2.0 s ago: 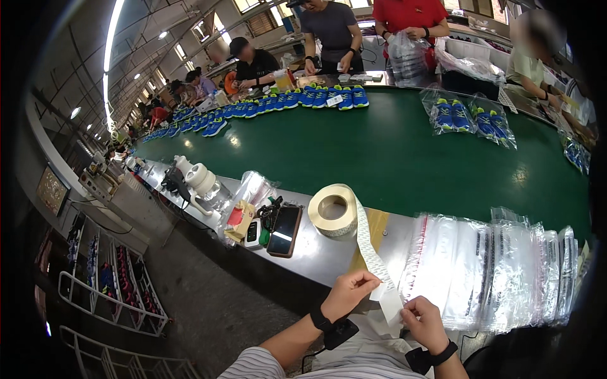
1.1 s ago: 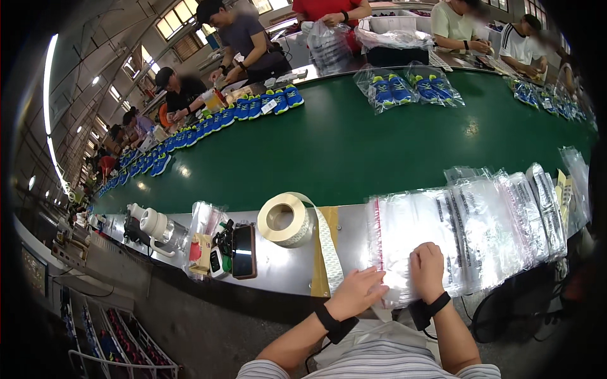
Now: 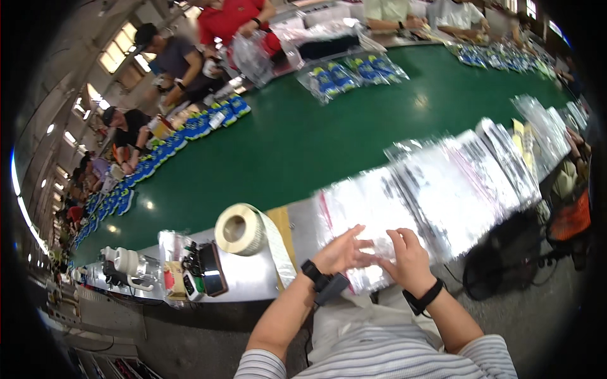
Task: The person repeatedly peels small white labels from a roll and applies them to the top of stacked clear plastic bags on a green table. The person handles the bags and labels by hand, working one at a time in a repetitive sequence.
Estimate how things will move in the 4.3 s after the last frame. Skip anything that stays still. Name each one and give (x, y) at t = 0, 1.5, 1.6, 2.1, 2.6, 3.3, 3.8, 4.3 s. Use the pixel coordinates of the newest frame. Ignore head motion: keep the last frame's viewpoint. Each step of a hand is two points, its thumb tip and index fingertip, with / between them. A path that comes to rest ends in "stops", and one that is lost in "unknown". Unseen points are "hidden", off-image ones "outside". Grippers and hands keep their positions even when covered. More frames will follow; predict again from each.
clear plastic bag: (372, 232) (374, 236) (372, 236) (375, 236) (379, 232) (373, 232) (369, 234) (447, 191)
small white label: (379, 246) (371, 255) (367, 255) hidden hidden (374, 242) (362, 244) (455, 197)
left hand: (358, 225)/(369, 229) (355, 220)/(369, 230) (353, 227)/(365, 232) (371, 244)/(375, 241) (376, 249)/(374, 255) (372, 239)/(378, 227) (345, 219)/(369, 224) (266, 309)/(278, 312)
right hand: (384, 261)/(391, 231) (375, 289)/(374, 266) (367, 293)/(369, 269) (372, 257)/(379, 256) (389, 248)/(389, 252) (394, 248)/(393, 248) (370, 286)/(371, 252) (493, 215)/(495, 210)

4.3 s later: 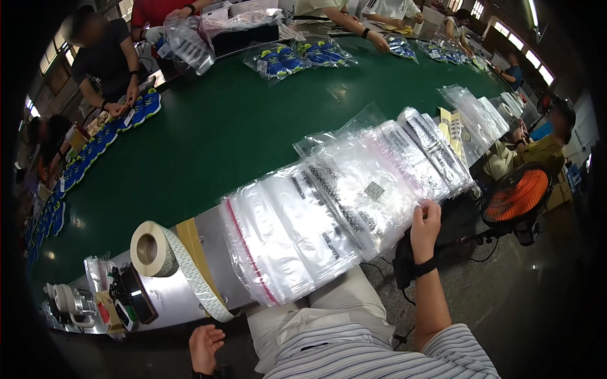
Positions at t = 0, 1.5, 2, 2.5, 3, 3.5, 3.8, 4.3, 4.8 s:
clear plastic bag: (289, 237) (289, 237) (289, 237) (283, 230) (282, 233) (288, 232) (285, 236) (281, 243) (359, 196)
small white label: hidden hidden (248, 310) (262, 293) (279, 272) (298, 246) (292, 231) hidden hidden
left hand: (199, 326)/(212, 327) (250, 318)/(243, 309) (243, 301)/(246, 302) (277, 297)/(261, 270) (280, 293)/(264, 271) (282, 238)/(308, 239) (286, 222)/(295, 218) (222, 265)/(252, 260) (240, 317)/(244, 313)
right hand: (419, 205)/(421, 200) (278, 298)/(281, 294) (253, 305)/(255, 302) (268, 258)/(278, 241) (282, 246)/(288, 231) (292, 237)/(293, 238) (325, 216)/(324, 221) (294, 271)/(285, 258) (411, 221)/(414, 214)

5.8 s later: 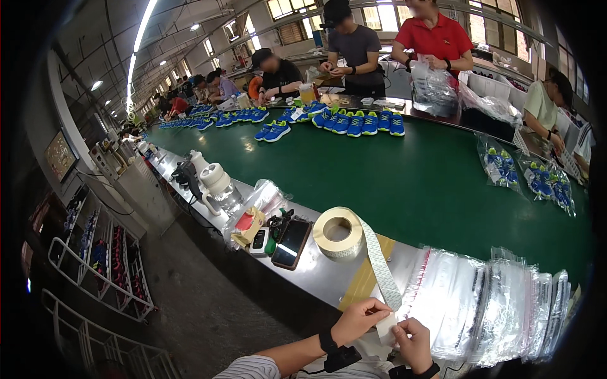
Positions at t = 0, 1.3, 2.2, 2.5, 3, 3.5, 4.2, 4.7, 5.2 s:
clear plastic bag: (444, 303) (441, 300) (442, 299) (448, 303) (439, 302) (444, 305) (502, 311) stops
small white label: (386, 323) hidden (469, 293) (463, 299) (453, 307) hidden hidden hidden hidden
left hand: (386, 313)/(388, 312) (412, 344)/(414, 316) (462, 292)/(466, 303) (459, 304)/(469, 299) (460, 294)/(463, 286) (392, 306)/(404, 316) (366, 318)/(367, 318) (379, 326)/(377, 321) (374, 315)/(379, 312)
right hand: (395, 327)/(394, 331) (436, 306)/(442, 303) (466, 307)/(461, 305) (491, 306)/(484, 309) (460, 312)/(462, 305) (477, 315)/(477, 313) (390, 331)/(392, 325) (395, 333)/(390, 337) (374, 320)/(382, 322)

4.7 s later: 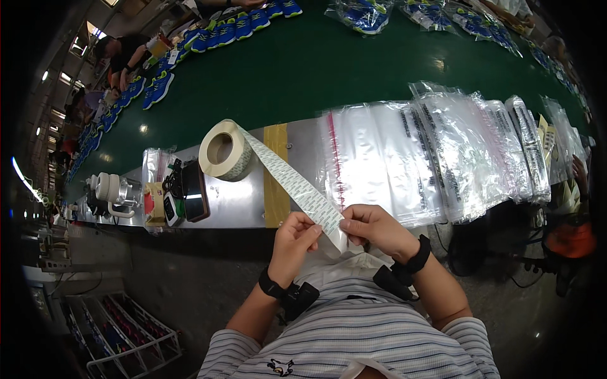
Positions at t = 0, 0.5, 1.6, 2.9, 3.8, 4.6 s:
small white label: hidden (305, 223) hidden (368, 195) (403, 176) hidden
left hand: (317, 225)/(314, 221) (302, 217)/(307, 211) (377, 197)/(380, 189) (353, 176)/(363, 175) (393, 159)/(389, 166) (361, 162)/(358, 155)
right hand: (340, 225)/(339, 231) (307, 222)/(319, 220) (403, 180)/(406, 183) (385, 213)/(389, 202) (415, 172)/(416, 172) (393, 194)/(400, 163)

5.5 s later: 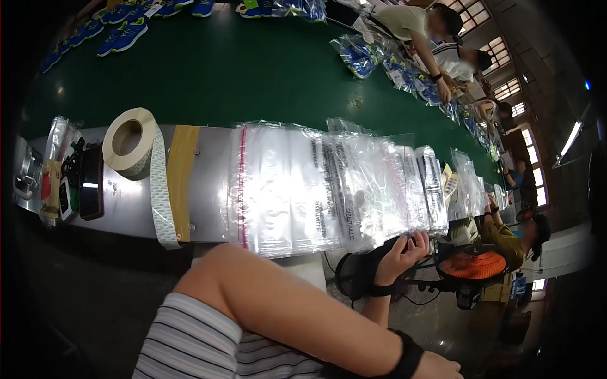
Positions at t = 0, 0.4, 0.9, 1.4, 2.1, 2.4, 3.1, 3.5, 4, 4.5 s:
clear plastic bag: (370, 189) (365, 185) (357, 181) (362, 185) (377, 196) (379, 187) (367, 193) stops
small white label: hidden hidden hidden (366, 184) (381, 199) hidden hidden hidden hidden hidden
left hand: outside outside (329, 142)/(336, 117) (359, 132)/(350, 126) (360, 139)/(356, 130) (371, 171)/(382, 144) (367, 163)/(367, 135) (179, 189)/(183, 165) (186, 250)/(192, 245) (138, 154)/(158, 155)
right hand: (406, 237)/(415, 233) (357, 206)/(370, 192) (387, 204)/(391, 199) (398, 207)/(405, 209) (353, 233)/(374, 210) (376, 220)/(399, 200) (370, 214)/(384, 193) (371, 192)/(379, 175) (271, 277)/(260, 259) (240, 253)/(249, 257)

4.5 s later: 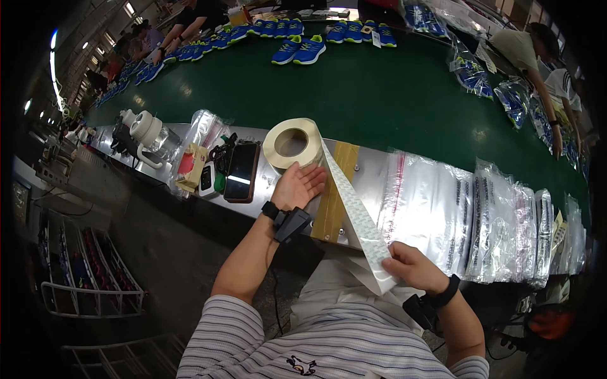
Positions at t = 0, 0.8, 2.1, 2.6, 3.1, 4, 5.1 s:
roll of white labels: (294, 146) (304, 140) (309, 140) (309, 140) (309, 140) (305, 138) (313, 142)
clear plastic bag: (427, 213) (427, 213) (429, 218) (426, 218) (429, 215) (505, 220) (501, 227)
small white label: hidden (363, 270) hidden (430, 218) (430, 228) hidden hidden
left hand: (296, 161)/(315, 165) (365, 273)/(368, 263) (385, 268)/(390, 241) (429, 205)/(440, 213) (433, 188)/(436, 209) (364, 273)/(371, 270) (344, 234)/(351, 237)
right hand: (382, 261)/(387, 266) (368, 270)/(370, 267) (424, 221)/(431, 222) (469, 229)/(460, 232) (423, 260)/(440, 233) (513, 230)/(521, 228) (377, 275)/(387, 272)

